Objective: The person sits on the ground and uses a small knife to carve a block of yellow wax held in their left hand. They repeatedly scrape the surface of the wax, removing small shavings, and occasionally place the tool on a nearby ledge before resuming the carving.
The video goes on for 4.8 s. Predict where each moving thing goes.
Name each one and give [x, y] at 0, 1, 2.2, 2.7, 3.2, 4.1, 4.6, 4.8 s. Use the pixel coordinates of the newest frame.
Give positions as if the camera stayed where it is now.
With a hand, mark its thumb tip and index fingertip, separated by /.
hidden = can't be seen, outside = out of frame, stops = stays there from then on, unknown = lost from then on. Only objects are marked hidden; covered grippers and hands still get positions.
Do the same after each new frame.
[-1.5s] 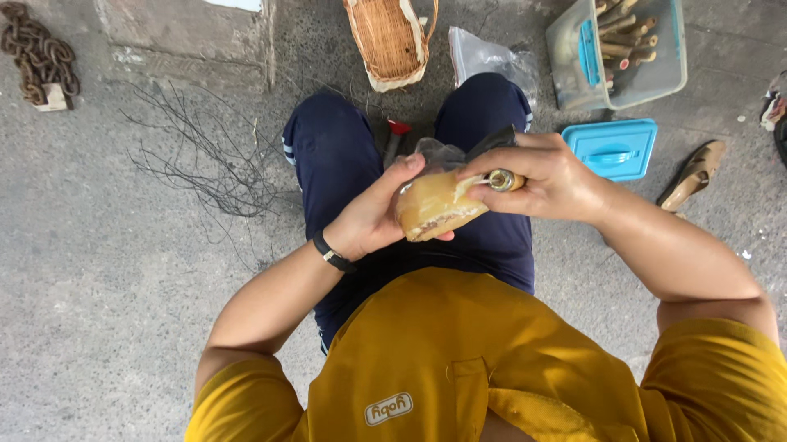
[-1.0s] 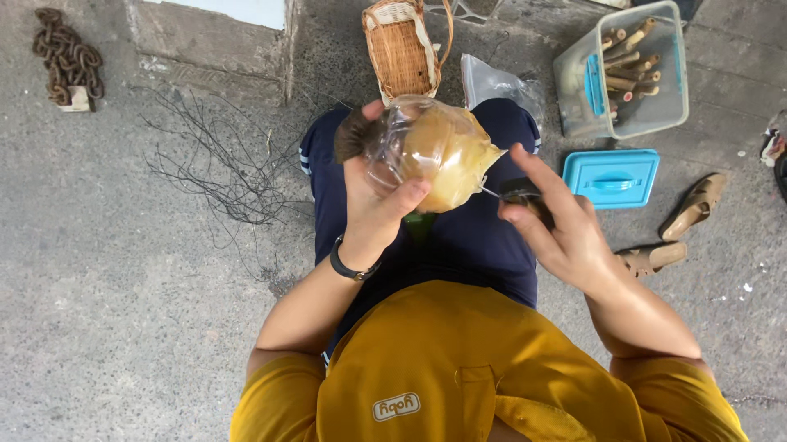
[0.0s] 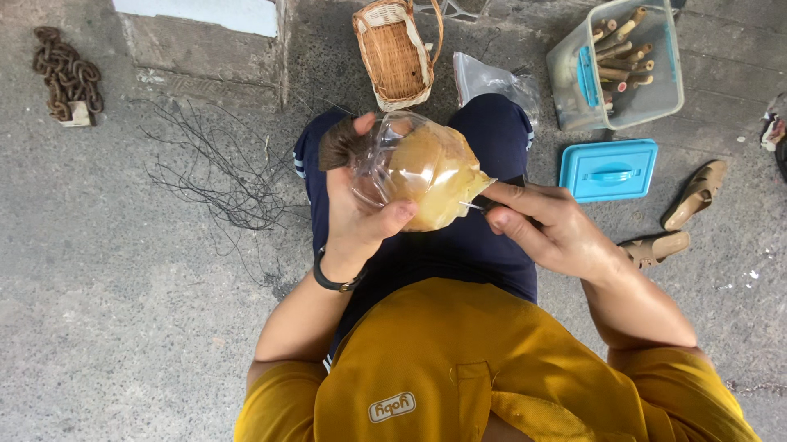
yellow wax block in clear plastic bottle base: [421, 171] [408, 180] [372, 150] [429, 196] [431, 143] [440, 149] [441, 84] [451, 71]
small wooden-handled carving tool: [497, 212] [477, 215] [570, 201] [566, 125] [553, 142] [556, 152] outside outside
thin yellow wax shaving: [480, 182] [483, 172] [540, 196] [530, 128] [513, 139] [510, 151] outside hidden
left hand: [424, 212]/[366, 119] [444, 239]/[331, 157] [363, 174]/[326, 118] [403, 216]/[406, 145] [376, 121]/[432, 120] [369, 148]/[446, 90] [428, 91]/[430, 63] [427, 64]/[440, 58]
right hand: [497, 209]/[480, 187] [491, 200]/[467, 173] [518, 222]/[520, 188] [509, 145]/[512, 116] [506, 151]/[512, 128] [513, 151]/[522, 131] outside outside

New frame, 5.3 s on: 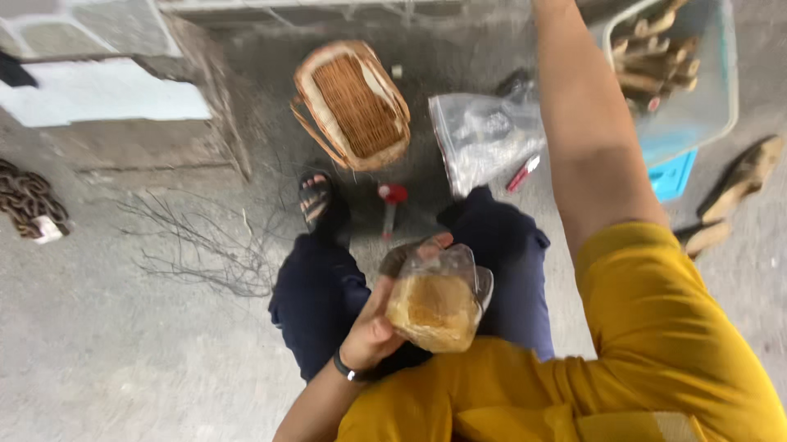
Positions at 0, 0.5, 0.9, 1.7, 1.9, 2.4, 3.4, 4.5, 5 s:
yellow wax block in clear plastic bottle base: [438, 301] [421, 385] outside outside outside outside outside outside outside
small wooden-handled carving tool: [577, 92] [584, 202] outside outside outside outside outside outside outside
left hand: [383, 338]/[428, 258] outside/[415, 309] outside outside outside outside outside outside outside
right hand: [522, 19]/[539, 11] [561, 198]/[560, 182] outside outside/[493, 439] outside outside outside outside outside

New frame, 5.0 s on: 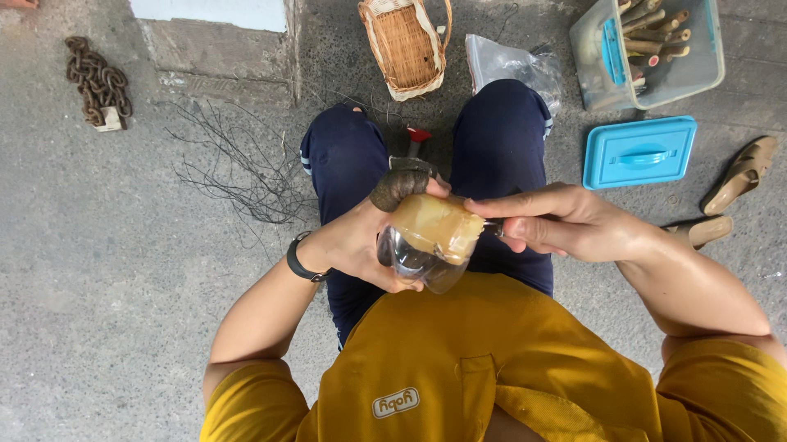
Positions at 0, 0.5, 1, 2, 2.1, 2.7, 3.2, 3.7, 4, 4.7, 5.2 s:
yellow wax block in clear plastic bottle base: [433, 238] [438, 233] [440, 229] [446, 230] [445, 226] [449, 208] [450, 219] [436, 212] [442, 215] [447, 222] [447, 222]
small wooden-handled carving tool: [502, 227] [499, 226] [511, 210] [529, 198] [533, 191] [517, 193] [533, 173] [502, 213] [489, 232] [493, 230] [494, 246]
left hand: [418, 291]/[440, 187] [432, 286]/[442, 187] [424, 281]/[448, 184] [444, 279]/[452, 180] [448, 278]/[452, 180] [448, 251]/[449, 163] [452, 265]/[451, 171] [442, 263]/[428, 167] [448, 262]/[437, 172] [446, 262]/[442, 180] [440, 259]/[444, 183]
right hand: [516, 231]/[480, 215] [509, 220]/[478, 201] [524, 206]/[480, 191] [482, 224]/[482, 190] [483, 215]/[486, 190] [473, 215]/[479, 180] [488, 196]/[487, 170] [515, 215]/[489, 158] [492, 232]/[467, 170] [491, 225]/[465, 189] [497, 247]/[462, 187]

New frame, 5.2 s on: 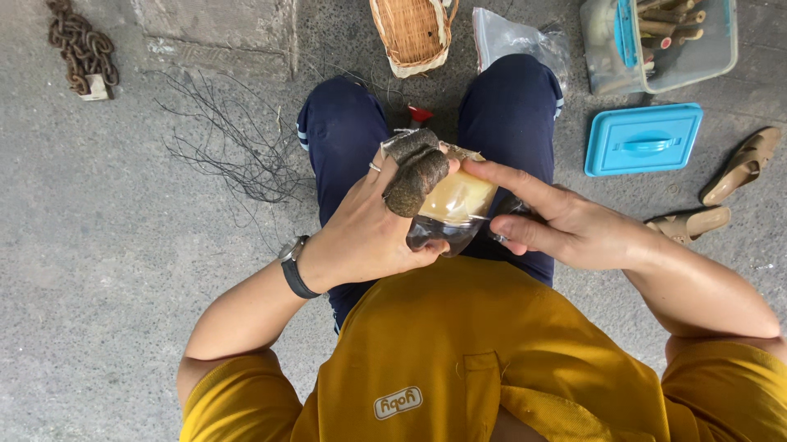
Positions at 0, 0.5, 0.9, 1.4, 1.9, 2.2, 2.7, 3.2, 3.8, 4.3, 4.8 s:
yellow wax block in clear plastic bottle base: [451, 203] [452, 208] [456, 220] [446, 217] [442, 214] [442, 220] [444, 233] [405, 173] [401, 224] [424, 191] [419, 112]
small wooden-handled carving tool: [499, 228] [501, 226] [528, 233] [521, 231] [500, 222] [501, 222] [503, 229] [471, 213] [470, 250] [497, 180] [541, 119]
small pale wax shaving: hidden hidden hidden hidden hidden hidden hidden hidden [439, 266] [485, 172] [522, 96]
left hand: [442, 241]/[450, 161] [447, 242]/[451, 163] [442, 258]/[457, 173] [430, 268]/[453, 166] [432, 257]/[448, 167] [428, 270]/[452, 176] [420, 283]/[458, 178] [412, 240]/[373, 128] [400, 270]/[385, 168] [412, 224]/[408, 144] [386, 130]/[392, 73]
right hand: [502, 229]/[468, 166] [502, 220]/[471, 170] [516, 214]/[470, 178] [511, 215]/[468, 175] [498, 215]/[464, 175] [500, 217]/[466, 185] [503, 217]/[473, 194] [474, 217]/[458, 153] [473, 226]/[455, 194] [501, 188]/[481, 156] [529, 84]/[535, 56]

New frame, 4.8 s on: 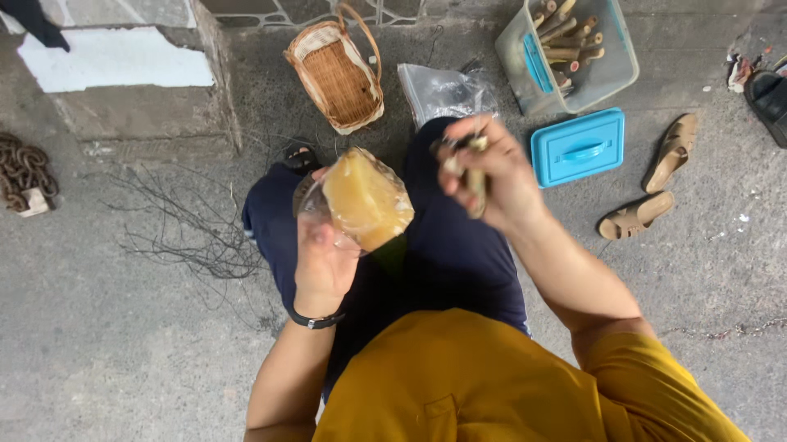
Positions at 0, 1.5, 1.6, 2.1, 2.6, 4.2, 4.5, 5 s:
yellow wax block in clear plastic bottle base: [359, 203] [350, 45] [351, 44] [363, 69] [357, 63] [363, 87] [385, 133] [406, 213]
small wooden-handled carving tool: [475, 182] hidden hidden outside outside hidden [462, 47] [476, 202]
left hand: [329, 230]/[325, 169] [318, 55]/[327, 34] [319, 54]/[328, 32] [335, 79]/[340, 58] [325, 68]/[331, 54] [376, 129]/[334, 63] [399, 184]/[359, 100] [435, 261]/[374, 176]
right hand: [456, 153]/[455, 128] outside outside outside outside outside [444, 42]/[440, 40] [433, 244]/[441, 166]

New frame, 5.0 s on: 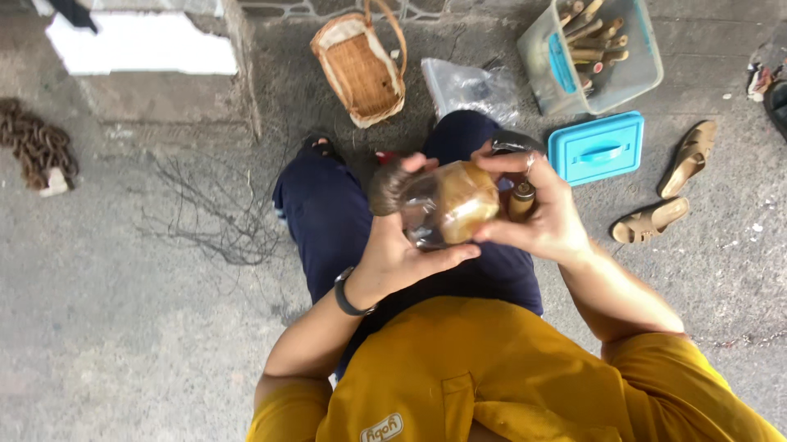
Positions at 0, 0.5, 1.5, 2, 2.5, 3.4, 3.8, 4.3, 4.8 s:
yellow wax block in clear plastic bottle base: [451, 205] [449, 250] [436, 253] [425, 228] [422, 98] [424, 79] stops
small wooden-handled carving tool: [523, 196] [523, 239] [495, 247] [521, 130] outside outside outside outside outside
small pale wax shaving: hidden hidden [472, 213] [514, 93] hidden hidden hidden hidden hidden
left hand: [479, 253]/[423, 166] [455, 308]/[429, 201] [455, 318]/[425, 200] [400, 300]/[402, 166] [394, 114]/[414, 67] [402, 96]/[415, 59] [403, 99]/[416, 64] [402, 102]/[414, 66] [391, 91]/[421, 68]
right hand: [476, 237]/[487, 160] [480, 239]/[478, 193] [497, 238]/[477, 211] [534, 124]/[510, 101] outside outside outside outside unknown

